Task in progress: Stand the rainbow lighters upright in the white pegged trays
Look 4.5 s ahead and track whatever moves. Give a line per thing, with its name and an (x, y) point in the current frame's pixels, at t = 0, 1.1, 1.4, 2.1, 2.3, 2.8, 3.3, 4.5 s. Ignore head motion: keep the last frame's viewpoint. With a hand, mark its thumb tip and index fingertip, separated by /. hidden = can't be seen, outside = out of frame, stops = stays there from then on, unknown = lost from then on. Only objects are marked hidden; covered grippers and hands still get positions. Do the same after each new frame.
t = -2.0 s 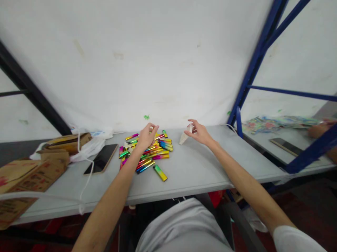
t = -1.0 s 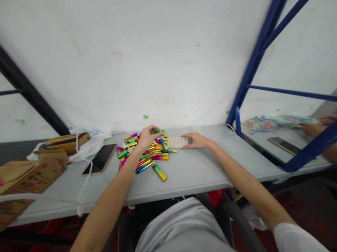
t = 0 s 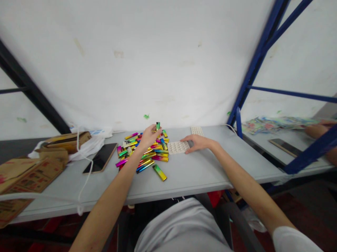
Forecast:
green and gold lighter: (158, 127) (162, 136) (161, 136) (167, 135) (172, 133) (178, 136) stops
left hand: (163, 130)/(161, 129) (164, 128)/(164, 137) (164, 130)/(164, 136) (172, 133)/(169, 134) (177, 135)/(176, 134) (180, 136)/(179, 136) (181, 138)/(180, 137) (162, 157)/(162, 155)
right hand: (186, 154)/(180, 143) (177, 155)/(174, 138) (178, 155)/(175, 137) (179, 154)/(177, 135) (179, 153)/(177, 134) (179, 154)/(177, 133) (179, 154)/(176, 133) (181, 154)/(179, 141)

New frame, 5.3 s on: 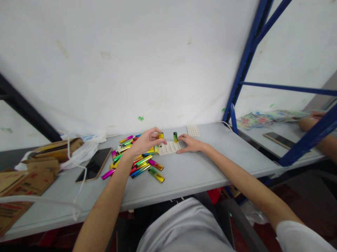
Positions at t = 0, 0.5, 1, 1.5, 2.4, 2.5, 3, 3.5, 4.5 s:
silver and gold lighter: (160, 136) (164, 133) (162, 136) (157, 135) (168, 138) (171, 135) (175, 139) stops
left hand: (166, 140)/(163, 137) (162, 131)/(157, 132) (166, 138)/(165, 134) (157, 131)/(156, 140) (172, 135)/(171, 135) (174, 137)/(175, 134) (177, 140)/(179, 138) (179, 141)/(179, 137) (153, 137)/(151, 140)
right hand: (178, 154)/(175, 141) (179, 138)/(179, 138) (185, 129)/(182, 137) (185, 129)/(180, 137) (181, 132)/(180, 141) (183, 130)/(181, 140) (183, 129)/(182, 140) (183, 131)/(182, 141) (188, 126)/(184, 136)

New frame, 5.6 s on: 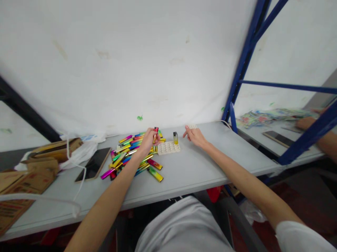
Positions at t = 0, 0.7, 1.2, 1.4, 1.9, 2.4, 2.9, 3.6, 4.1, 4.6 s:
red and gold lighter: (156, 134) (159, 138) (159, 139) (160, 139) (161, 140) (160, 141) (160, 139) (171, 139) (175, 140) (175, 139)
left hand: (158, 132)/(156, 133) (162, 130)/(163, 140) (161, 131)/(163, 141) (162, 131)/(163, 142) (163, 135)/(162, 143) (162, 134)/(163, 142) (162, 132)/(163, 140) (174, 140)/(174, 138) (177, 140)/(177, 140) (174, 137)/(171, 142)
right hand: (186, 125)/(183, 138) (189, 140)/(190, 142) (187, 143)/(188, 144) (187, 143)/(189, 143) (180, 143)/(179, 137) (176, 153)/(175, 142) stops

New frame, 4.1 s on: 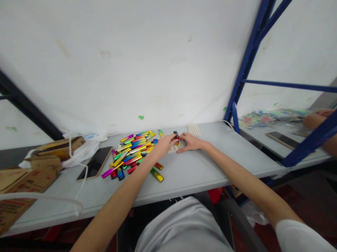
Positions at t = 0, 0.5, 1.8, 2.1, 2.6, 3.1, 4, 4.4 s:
green and gold lighter: (161, 133) (161, 133) (155, 138) (156, 140) (155, 140) (158, 140) (173, 141) (177, 142)
left hand: (178, 140)/(178, 140) (175, 137)/(172, 141) (157, 132)/(158, 141) (157, 133)/(157, 143) (157, 134)/(158, 141) (161, 136)/(159, 142) (177, 143)/(178, 140) (177, 143)/(179, 141)

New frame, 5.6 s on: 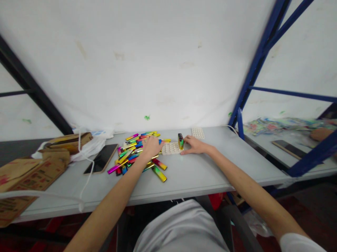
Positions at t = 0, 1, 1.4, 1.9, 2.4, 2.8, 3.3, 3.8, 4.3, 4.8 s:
blue and gold lighter: (160, 142) (159, 137) (163, 136) (165, 137) (165, 134) (167, 143) (166, 140) (167, 141) (166, 139) (173, 141)
left hand: (164, 142)/(158, 144) (161, 136)/(159, 139) (164, 135)/(163, 139) (167, 135)/(165, 140) (169, 132)/(167, 134) (171, 134)/(171, 142) (171, 139)/(168, 145) (172, 139)/(169, 145) (173, 137)/(169, 143) (176, 140)/(175, 143)
right hand: (181, 155)/(181, 144) (192, 161)/(193, 163) unknown

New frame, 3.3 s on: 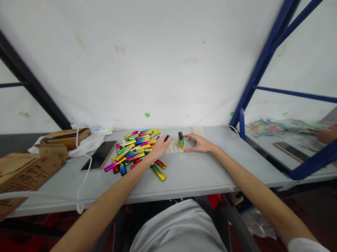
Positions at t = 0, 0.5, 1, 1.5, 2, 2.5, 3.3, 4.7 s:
blue and gold lighter: (166, 139) (168, 140) (166, 137) (173, 139) (178, 142) (182, 144) stops
left hand: (171, 137)/(168, 143) (172, 138)/(169, 144) (173, 135)/(169, 141) (177, 138)/(176, 142) (181, 144)/(183, 142) (183, 145)/(187, 138) (160, 148)/(158, 150) (163, 138)/(164, 140)
right hand: (187, 151)/(183, 137) (182, 154)/(180, 141) (181, 154)/(180, 142) (181, 154)/(180, 142) (181, 154)/(179, 141) (181, 154)/(179, 140) (194, 136)/(189, 134) (188, 140)/(188, 141)

